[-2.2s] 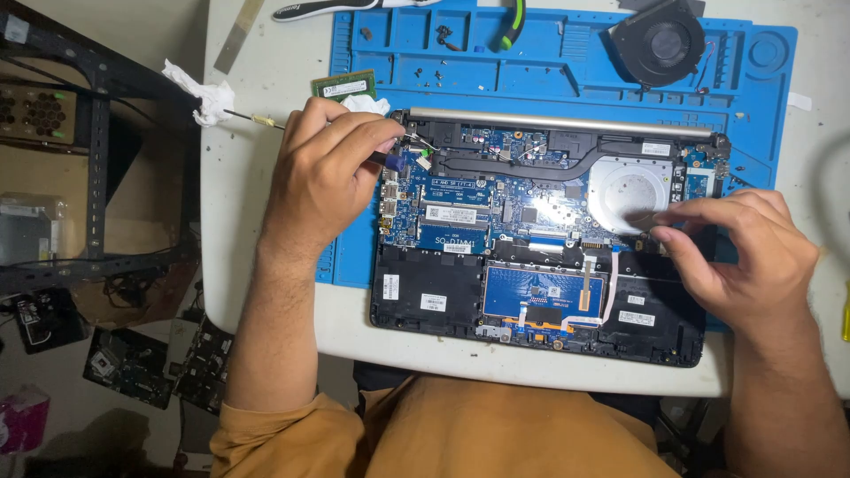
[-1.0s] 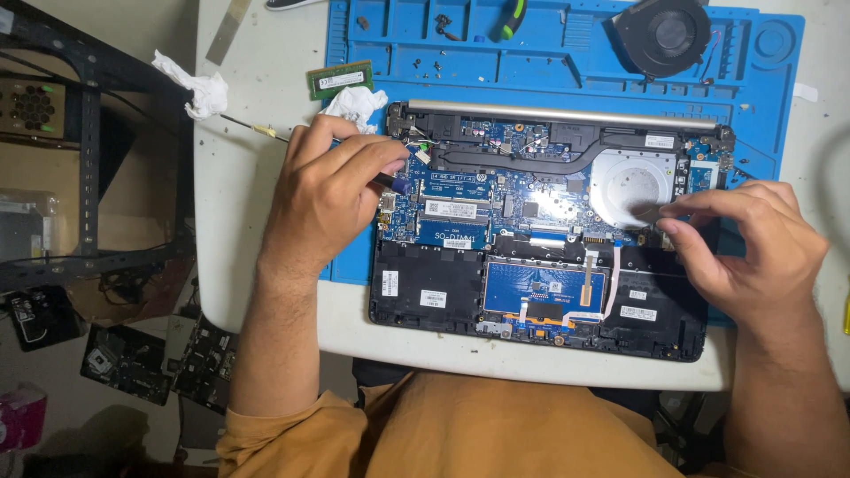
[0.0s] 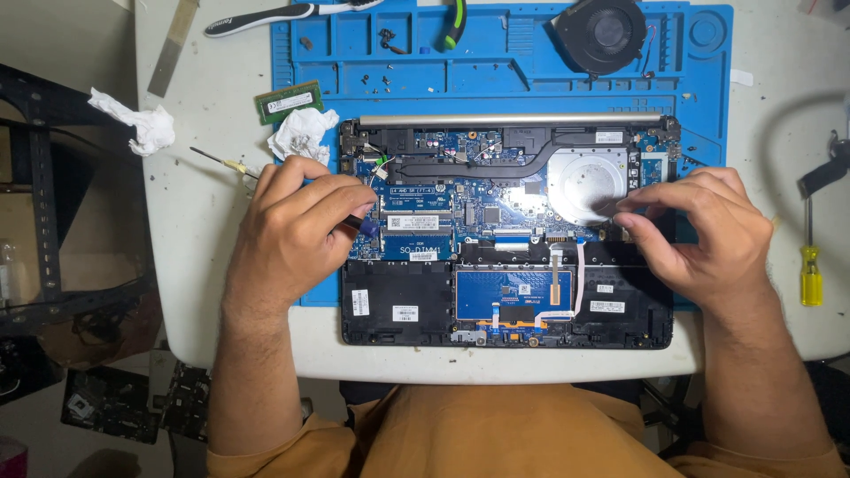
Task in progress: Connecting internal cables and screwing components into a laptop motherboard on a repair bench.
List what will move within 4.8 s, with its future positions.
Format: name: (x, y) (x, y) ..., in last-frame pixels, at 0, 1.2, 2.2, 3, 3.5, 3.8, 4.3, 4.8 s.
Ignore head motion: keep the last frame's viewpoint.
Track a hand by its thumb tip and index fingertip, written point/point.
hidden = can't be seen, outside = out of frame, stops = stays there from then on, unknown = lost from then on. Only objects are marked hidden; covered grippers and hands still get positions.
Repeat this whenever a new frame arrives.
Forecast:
black precision screwdriver with blue cap and yellowish band on shaft: (278, 185) (254, 181) (181, 195) (253, 181) (257, 171) (255, 156) (232, 168) (178, 189)
left hand: (331, 197)/(366, 205) (305, 168)/(343, 163) (254, 181)/(288, 166) (362, 163)/(353, 160) (354, 150)/(356, 158) (329, 148)/(353, 153) (312, 145)/(332, 151) (271, 144)/(287, 156)

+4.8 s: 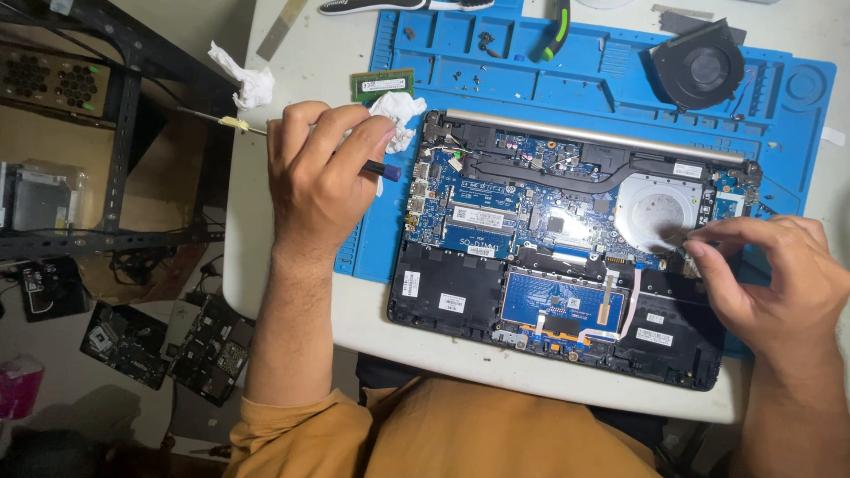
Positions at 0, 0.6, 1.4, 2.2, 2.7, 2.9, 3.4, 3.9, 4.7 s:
black precision screwdriver with blue cap and yellowish band on shaft: (288, 139) (293, 141) (328, 143) (328, 143) (320, 143) (321, 140) (328, 142) stops
left hand: (376, 116)/(390, 129) (395, 130)/(396, 134) (418, 148)/(418, 156) (400, 142)/(421, 156) (418, 139)/(419, 147) (423, 145)/(420, 147) (417, 142)/(420, 150) (379, 143)/(421, 147) (359, 175)/(420, 166)
right hand: (694, 234)/(716, 232) (698, 230)/(719, 232) (700, 228)/(727, 229) (699, 231)/(722, 227) (634, 275)/(641, 241) (637, 272)/(639, 244) (640, 270)/(642, 248) stops

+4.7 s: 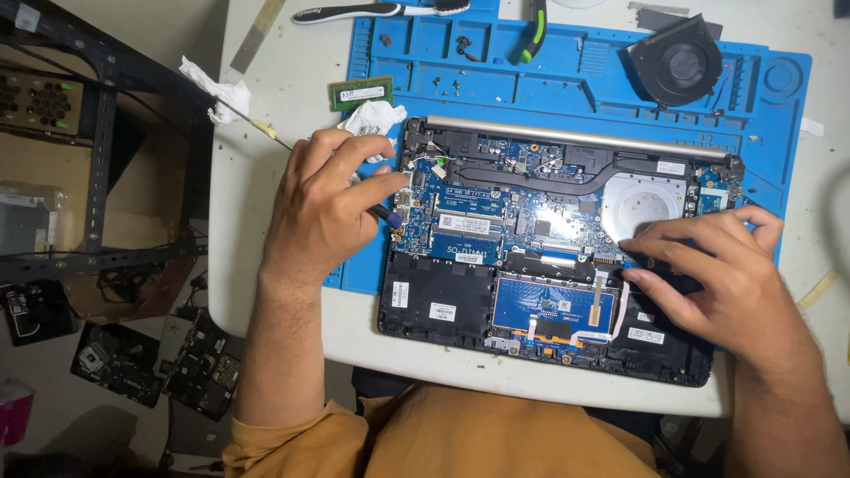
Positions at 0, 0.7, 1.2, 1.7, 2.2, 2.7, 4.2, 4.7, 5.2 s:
black precision screwdriver with blue cap and yellowish band on shaft: (308, 159) (318, 161) (339, 168) (342, 168) (304, 161) (310, 266) (360, 222) (363, 222) (368, 220)
left hand: (340, 189)/(402, 177) (352, 174)/(414, 168) (372, 198)/(424, 191) (369, 196)/(429, 192) (383, 149)/(396, 150) (232, 357)/(317, 244) (329, 247)/(334, 222) (313, 247)/(324, 224) (318, 248)/(331, 223)
right hand: (629, 270)/(632, 249) (627, 269)/(630, 252) (627, 269)/(630, 252) (626, 270)/(629, 253) (629, 270)/(631, 248) (636, 272)/(654, 253) (464, 205)/(466, 195) (441, 210)/(438, 219) (474, 199)/(449, 212)

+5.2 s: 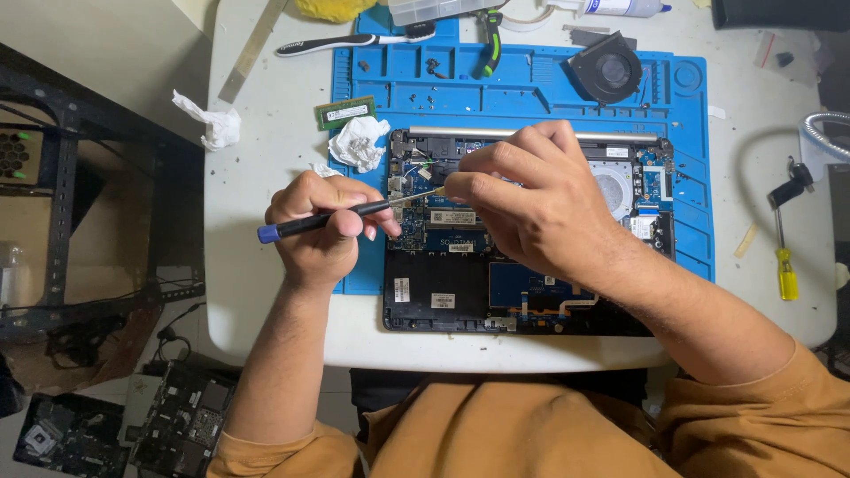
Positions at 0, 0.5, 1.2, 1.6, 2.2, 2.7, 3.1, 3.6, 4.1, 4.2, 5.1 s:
black precision screwdriver with blue cap and yellowish band on shaft: (382, 204) (383, 210) (406, 219) (406, 226) (395, 225) (406, 343) (451, 374) (442, 366) (439, 366) (429, 370) (454, 199)
left hand: (347, 227)/(345, 214) (352, 214)/(335, 215) (388, 223)/(378, 225) (402, 232)/(386, 235) (381, 226)/(366, 228) (382, 369)/(387, 339) (439, 400)/(434, 370) (429, 384)/(421, 361) (431, 388)/(424, 361) (433, 395)/(426, 370) (486, 212)/(448, 192)
right hand: (472, 177)/(452, 190) (570, 162)/(569, 156) (533, 194)/(528, 194) (527, 199)/(520, 197) (558, 224)/(562, 222) (559, 316)/(564, 316) (555, 345)/(560, 343) (546, 352)/(559, 337) (543, 352)/(555, 338) (547, 348)/(554, 336) (492, 229)/(489, 215)

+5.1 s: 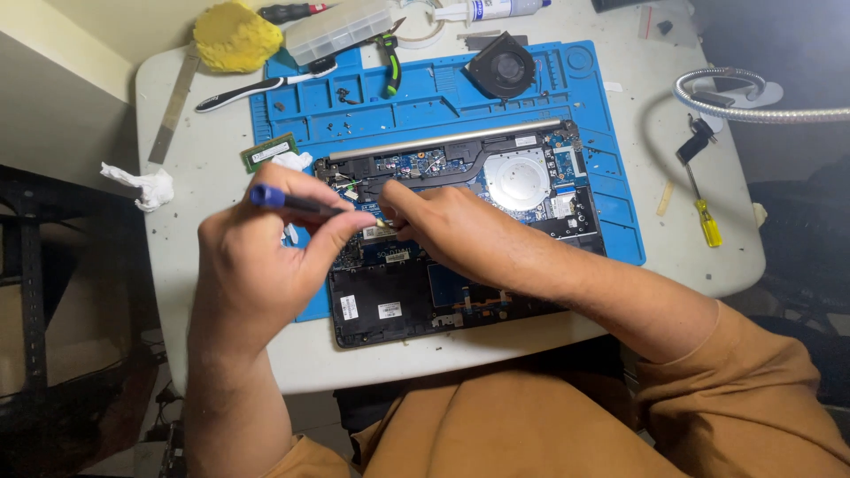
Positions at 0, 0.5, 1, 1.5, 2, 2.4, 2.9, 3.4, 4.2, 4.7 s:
black precision screwdriver with blue cap and yellowish band on shaft: (339, 214) (321, 134) (315, 139) (327, 166) (324, 166) (311, 157) (317, 158) (326, 153) (334, 156) (323, 158)
left hand: (372, 220)/(331, 208) (352, 140)/(309, 126) (344, 149)/(309, 126) (331, 170)/(346, 170) (339, 164)/(318, 158) (309, 159)/(331, 157) (330, 161)/(330, 174) (333, 160)/(332, 112) (333, 164)/(328, 172) (339, 159)/(313, 178)
right hand: (411, 233)/(401, 220) (370, 199)/(362, 168) (356, 206)/(360, 167) (359, 202)/(353, 163) (350, 206)/(345, 159) (308, 152)/(271, 85) (278, 174)/(257, 105) (305, 150)/(276, 96) (286, 184)/(306, 90) (293, 183)/(294, 87)

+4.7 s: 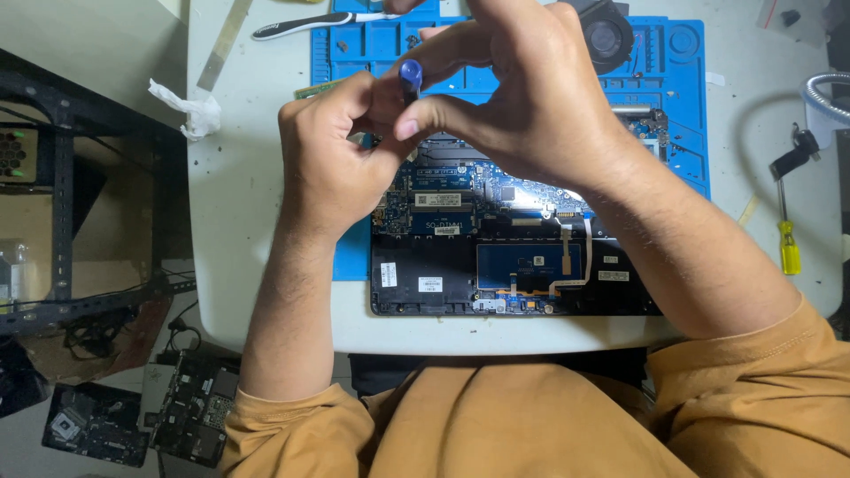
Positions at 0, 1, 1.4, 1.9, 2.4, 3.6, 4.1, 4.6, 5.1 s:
black precision screwdriver with blue cap and yellowish band on shaft: (409, 109) (310, 90) (348, 105) (372, 100) (358, 105) (352, 135) (347, 105) (359, 95) (376, 90)
left hand: (419, 113)/(388, 130) (295, 58)/(279, 70) (348, 70)/(321, 98) (338, 72)/(324, 65) (296, 80)/(285, 78) (335, 133)/(305, 118) (354, 77)/(331, 73) (373, 76)/(351, 68) (384, 74)/(369, 75)
right hand: (377, 133)/(406, 14) (435, 135)/(440, 82) (425, 143)/(434, 130) (448, 125)/(452, 117) (524, 115)/(535, 109) (492, 147)/(497, 138) (413, 156)/(417, 150) (412, 154)/(415, 144) (413, 149)/(415, 138)

